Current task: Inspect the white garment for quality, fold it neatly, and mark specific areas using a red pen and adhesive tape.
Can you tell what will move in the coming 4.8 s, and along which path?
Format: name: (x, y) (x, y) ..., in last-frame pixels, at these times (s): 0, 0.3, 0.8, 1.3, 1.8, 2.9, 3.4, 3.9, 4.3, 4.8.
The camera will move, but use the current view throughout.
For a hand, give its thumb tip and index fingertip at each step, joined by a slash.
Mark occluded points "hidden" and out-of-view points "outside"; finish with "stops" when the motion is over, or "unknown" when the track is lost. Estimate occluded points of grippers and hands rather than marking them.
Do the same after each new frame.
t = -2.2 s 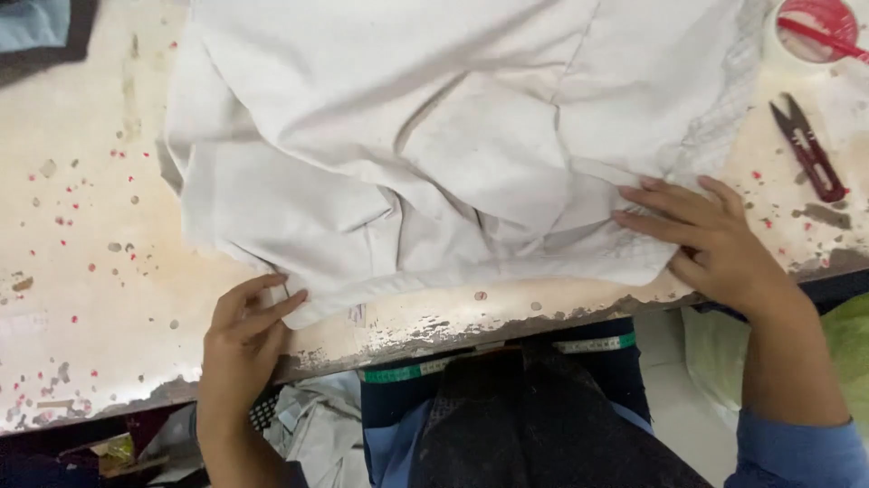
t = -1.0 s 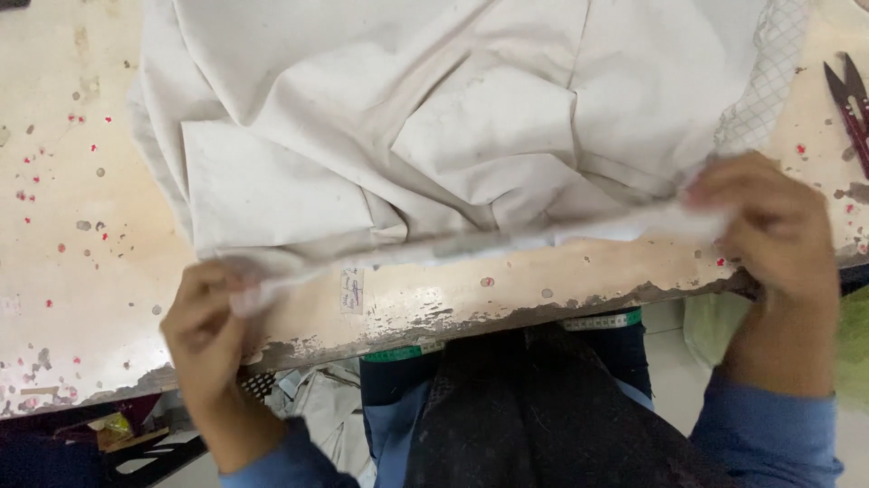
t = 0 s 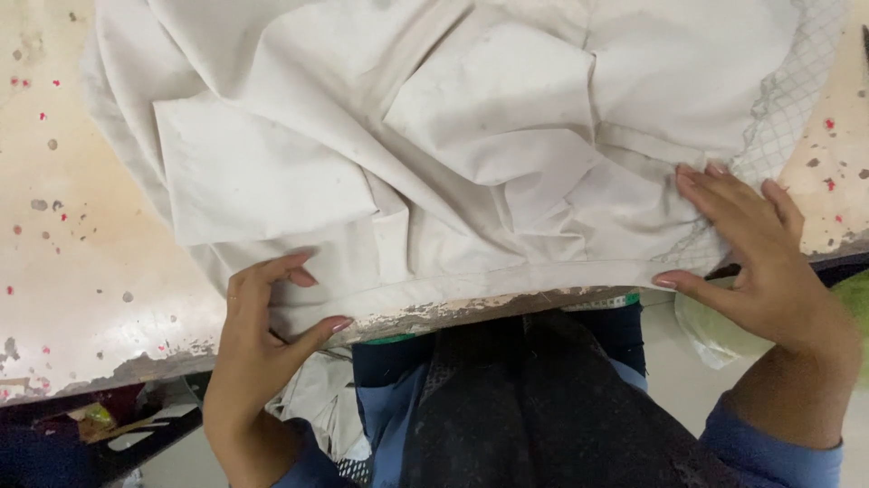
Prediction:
white short-sleeved shirt with patterned placket: (455, 149) (453, 142) (463, 135) (571, 142) (387, 195) (350, 154) outside (296, 5) (440, 117) (433, 117)
left hand: (343, 325)/(309, 262) (366, 313)/(359, 274) (401, 308)/(404, 274) (172, 175)/(142, 120) (83, 220)/(107, 252) (121, 279)/(46, 229) outside outside (220, 325)/(181, 264) (222, 230)/(213, 204)
right hand: (663, 288)/(677, 178) (658, 303)/(678, 181) (654, 316)/(673, 197) unknown

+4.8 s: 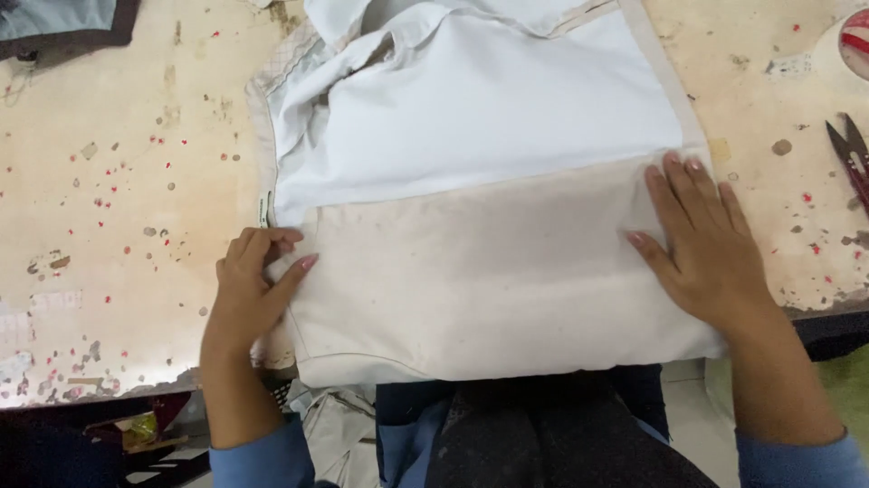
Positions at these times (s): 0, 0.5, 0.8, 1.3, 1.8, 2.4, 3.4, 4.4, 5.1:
white short-sleeved shirt with patterned placket: (482, 183) (473, 175) (484, 183) (482, 219) (481, 191) (501, 235) (505, 216) (469, 194) (445, 180)
left hand: (307, 261)/(303, 240) (250, 100)/(227, 92) (260, 134)/(258, 121) (332, 254)/(336, 247) (217, 231)/(223, 234) (372, 219)/(337, 166) (385, 252)/(326, 162) (405, 283)/(363, 235) (409, 274)/(343, 227)
right hand: (634, 236)/(653, 168) (637, 235)/(654, 170) (676, 204)/(666, 169) (522, 69)/(495, 74) outside (629, 154)/(636, 136) (700, 114)/(737, 53) (427, 190)/(414, 166) (334, 229)/(308, 216)

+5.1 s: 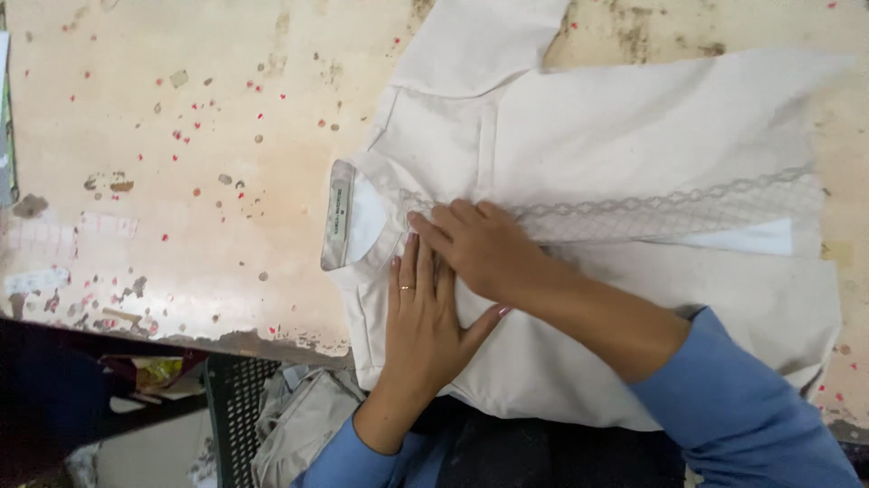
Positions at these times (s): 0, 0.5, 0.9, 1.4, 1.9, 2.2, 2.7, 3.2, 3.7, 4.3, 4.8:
white short-sleeved shirt with patterned placket: (577, 224) (581, 218) (592, 227) (623, 264) (636, 277) (644, 273) (632, 277) (636, 294) (654, 292) (618, 261) (614, 268)
left hand: (510, 311)/(447, 242) (505, 293)/(435, 237) (496, 279)/(439, 227) (470, 267)/(457, 236) (474, 279)/(460, 249) (474, 280)/(460, 250) (474, 280)/(459, 250) (485, 345)/(469, 292) (490, 351)/(465, 296) (406, 221)/(393, 244) (394, 325)/(395, 311)
right hand: (437, 242)/(414, 221) (446, 243)/(419, 222) (673, 236)/(647, 216) (861, 325)/(823, 304) (860, 305)/outside outside (846, 314)/(861, 306) (864, 353)/outside (510, 320)/(474, 272) (471, 326)/(433, 278) (467, 329)/(429, 279)

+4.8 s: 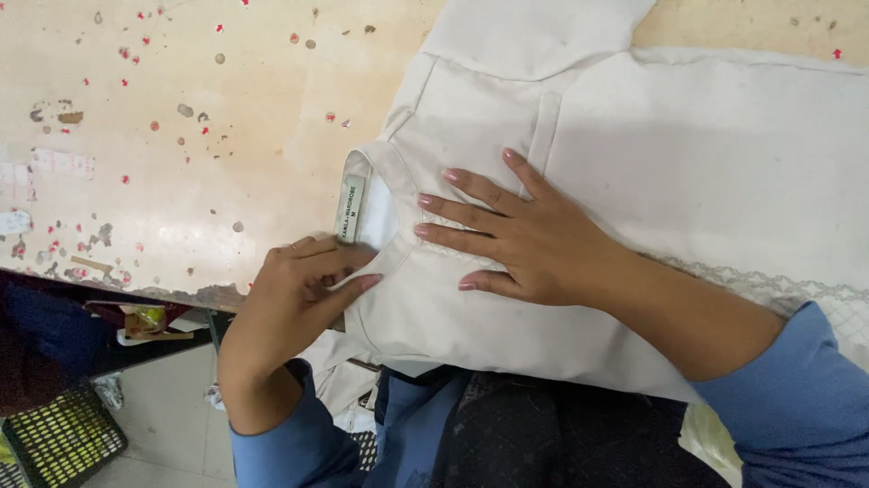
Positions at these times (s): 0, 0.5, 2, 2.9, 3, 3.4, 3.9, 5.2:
white short-sleeved shirt with patterned placket: (638, 224) (650, 222) (667, 212) (667, 212) (670, 209) (665, 212) (668, 218) outside
left hand: (376, 281)/(378, 264) (363, 201)/(366, 173) (397, 217)/(408, 241) (389, 217)/(339, 157) (373, 198)/(287, 136) (363, 191)/(299, 127) (367, 275)/(346, 248) unknown

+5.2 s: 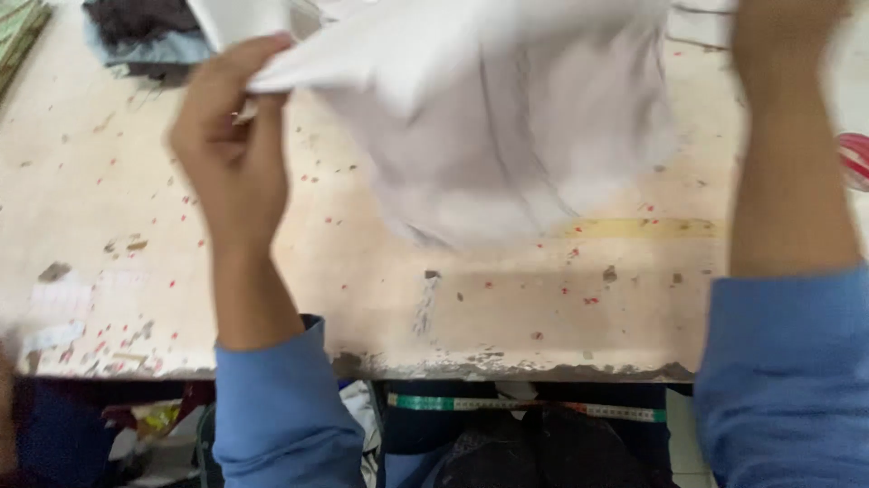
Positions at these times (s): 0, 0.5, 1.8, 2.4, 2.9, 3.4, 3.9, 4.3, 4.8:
white short-sleeved shirt with patterned placket: (489, 95) (554, 195) (544, 220) (541, 233) (541, 236) (536, 231) (545, 215) (553, 208) (554, 206)
left hand: (274, 91)/(291, 56) (397, 292)/(397, 264) (444, 303)/(441, 261) (411, 310)/(424, 281) (432, 332)/(447, 314) (511, 414)/(519, 384) (531, 339)/(543, 338) (531, 340)/(528, 314) (533, 340)/(525, 309)

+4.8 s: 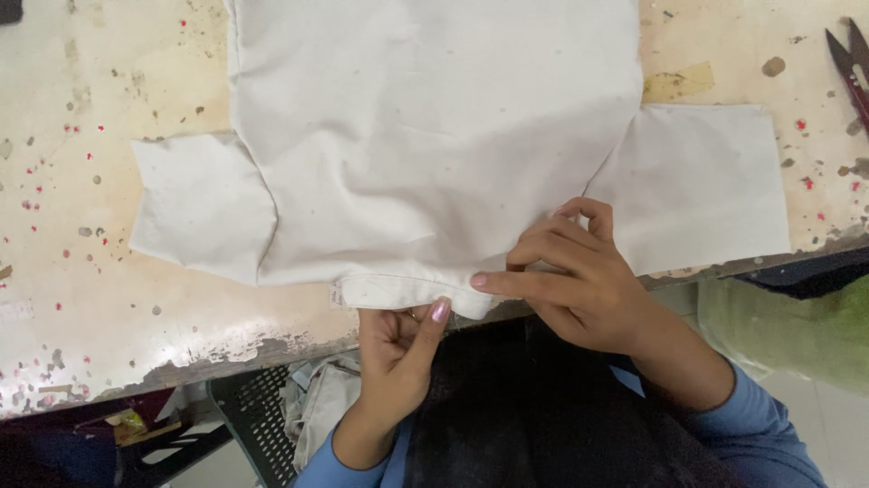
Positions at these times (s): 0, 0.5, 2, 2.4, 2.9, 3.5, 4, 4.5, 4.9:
white short-sleeved shirt with patterned placket: (434, 129) (440, 143) (465, 122) (474, 149) (468, 133) (466, 125) (461, 104) (460, 84) (456, 82)
left hand: (445, 310)/(430, 273) (396, 336)/(399, 281) (531, 304)/(562, 272) (485, 357)/(503, 329) (419, 324)/(404, 302) (448, 334)/(439, 347) (413, 267)/(405, 253) (426, 244)/(417, 224) (428, 256)/(416, 240)
right hand: (521, 268)/(479, 281) (482, 356)/(461, 321) (581, 268)/(579, 238) (715, 204)/(854, 128) (575, 236)/(553, 173) (445, 272)/(433, 263) (436, 224)/(437, 216) (446, 233)/(438, 229) (442, 245)/(425, 236)

